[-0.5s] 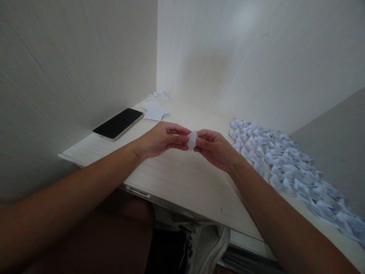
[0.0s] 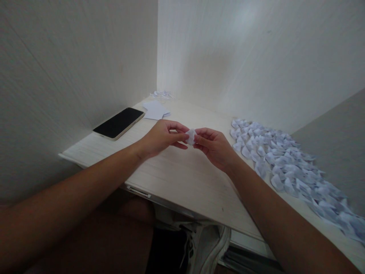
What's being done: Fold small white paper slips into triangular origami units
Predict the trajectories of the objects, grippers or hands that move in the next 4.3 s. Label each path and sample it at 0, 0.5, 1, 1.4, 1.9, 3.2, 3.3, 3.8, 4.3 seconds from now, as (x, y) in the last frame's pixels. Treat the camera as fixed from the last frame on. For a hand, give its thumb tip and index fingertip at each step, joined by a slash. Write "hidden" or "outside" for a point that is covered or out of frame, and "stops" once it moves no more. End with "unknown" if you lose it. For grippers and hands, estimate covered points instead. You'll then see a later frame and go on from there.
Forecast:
left hand: (192, 136)/(189, 134) (193, 137)/(190, 135) (194, 138)/(189, 135) (194, 137)/(190, 132) (193, 135)/(193, 129) (199, 133)/(187, 135) (198, 134)/(188, 134) (196, 135)/(189, 133) (195, 132)/(190, 131)

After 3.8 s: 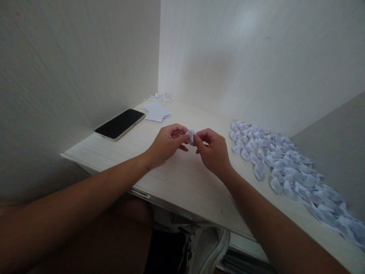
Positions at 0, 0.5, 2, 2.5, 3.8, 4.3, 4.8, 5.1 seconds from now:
left hand: (195, 137)/(189, 135) (194, 134)/(190, 133) (191, 134)/(192, 128) (191, 132)/(191, 132) (193, 141)/(191, 138) (194, 135)/(191, 136) (194, 145)/(189, 139) (193, 143)/(188, 136)
right hand: (189, 132)/(193, 139) (192, 133)/(192, 138) (199, 131)/(197, 133) (197, 131)/(197, 136) (193, 138)/(193, 142) (192, 137)/(193, 140) (185, 139)/(190, 142) (186, 138)/(190, 140)

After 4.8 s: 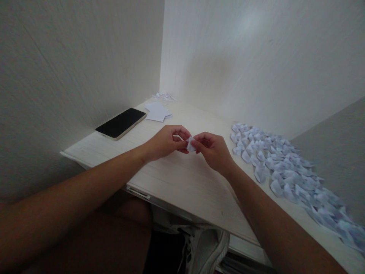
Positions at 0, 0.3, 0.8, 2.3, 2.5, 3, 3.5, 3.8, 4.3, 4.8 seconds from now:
small folded white paper: (190, 145) (191, 143) (192, 136) (197, 143) (193, 133) (192, 134) (195, 137) (195, 137) (194, 141) (194, 145)
left hand: (195, 146)/(191, 139) (194, 143)/(189, 137) (191, 137)/(189, 135) (196, 147)/(196, 138) (194, 135)/(193, 136) (195, 134)/(192, 134) (193, 129)/(194, 133) (196, 134)/(194, 136) (194, 142)/(190, 137) (195, 147)/(191, 143)
right hand: (187, 140)/(191, 143) (188, 139)/(192, 141) (197, 138)/(197, 139) (196, 135)/(196, 138) (193, 136)/(194, 137) (190, 138)/(198, 136) (196, 136)/(198, 137) (196, 134)/(198, 136) (194, 139)/(196, 136) (195, 140)/(195, 140)

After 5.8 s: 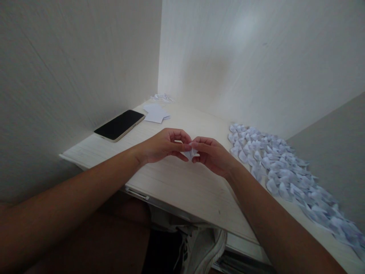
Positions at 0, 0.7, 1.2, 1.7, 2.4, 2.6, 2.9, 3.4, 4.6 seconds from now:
small folded white paper: (191, 153) (193, 141) (195, 135) (193, 141) (191, 142) (191, 143) (187, 141) (188, 142) (186, 144)
left hand: (193, 147)/(189, 144) (191, 137)/(189, 131) (192, 135)/(195, 132) (193, 140)/(190, 139) (193, 140)/(187, 137) (193, 140)/(186, 137) (188, 135)/(184, 134) (189, 136)/(188, 133) (186, 142)/(184, 136)
right hand: (191, 142)/(191, 147) (196, 138)/(195, 139) (201, 131)/(201, 134) (195, 137)/(197, 140) (189, 138)/(193, 143) (189, 136)/(193, 138) (192, 139)/(192, 138) (191, 138)/(190, 134) (187, 142)/(188, 136)

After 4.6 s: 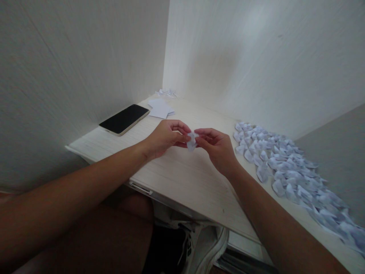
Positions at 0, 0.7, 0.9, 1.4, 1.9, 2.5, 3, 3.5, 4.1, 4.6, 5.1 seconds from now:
small folded white paper: (192, 141) (197, 135) (197, 135) (200, 139) (197, 140) (192, 144) (193, 149) (190, 143) (194, 136) stops
left hand: (192, 139)/(189, 132) (194, 128)/(195, 128) (193, 130)/(194, 123) (199, 136)/(199, 130) (197, 138)/(197, 133) (193, 146)/(189, 140) (192, 149)/(190, 143) (192, 140)/(190, 138) (194, 134)/(189, 131) (194, 132)/(191, 131) (192, 135)/(189, 132)
right hand: (193, 138)/(194, 132) (202, 131)/(204, 130) (204, 129)/(203, 129) (201, 135)/(199, 133) (201, 135)/(199, 134) (192, 144)/(193, 143) (192, 142)/(192, 146) (189, 139)/(193, 143) (196, 134)/(195, 134) (201, 132)/(198, 133) (198, 134)/(201, 133)

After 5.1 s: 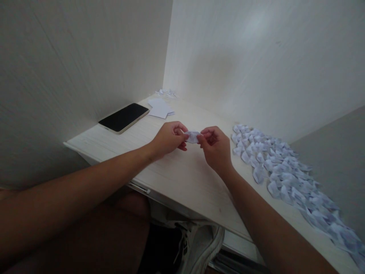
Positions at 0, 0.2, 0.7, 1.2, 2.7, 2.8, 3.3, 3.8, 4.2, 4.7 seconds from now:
small folded white paper: (192, 137) (190, 133) (194, 133) (197, 132) (195, 140) (195, 142) (191, 145) (189, 152) (180, 148) (179, 145)
left hand: (191, 135)/(188, 132) (188, 135)/(181, 129) (190, 135)/(187, 133) (199, 136)/(197, 131) (194, 139)/(192, 134) (194, 140)/(192, 136) (191, 144)/(189, 145) (182, 152)/(187, 153) (174, 149)/(175, 152) (173, 146)/(176, 150)
right hand: (197, 134)/(200, 134) (192, 141)/(193, 135) (194, 138)/(191, 139) (199, 131)/(196, 133) (196, 134)/(198, 139) (197, 135)/(197, 141) (195, 143)/(194, 145) (189, 152)/(192, 153) (184, 153)/(182, 154) (181, 150)/(178, 152)

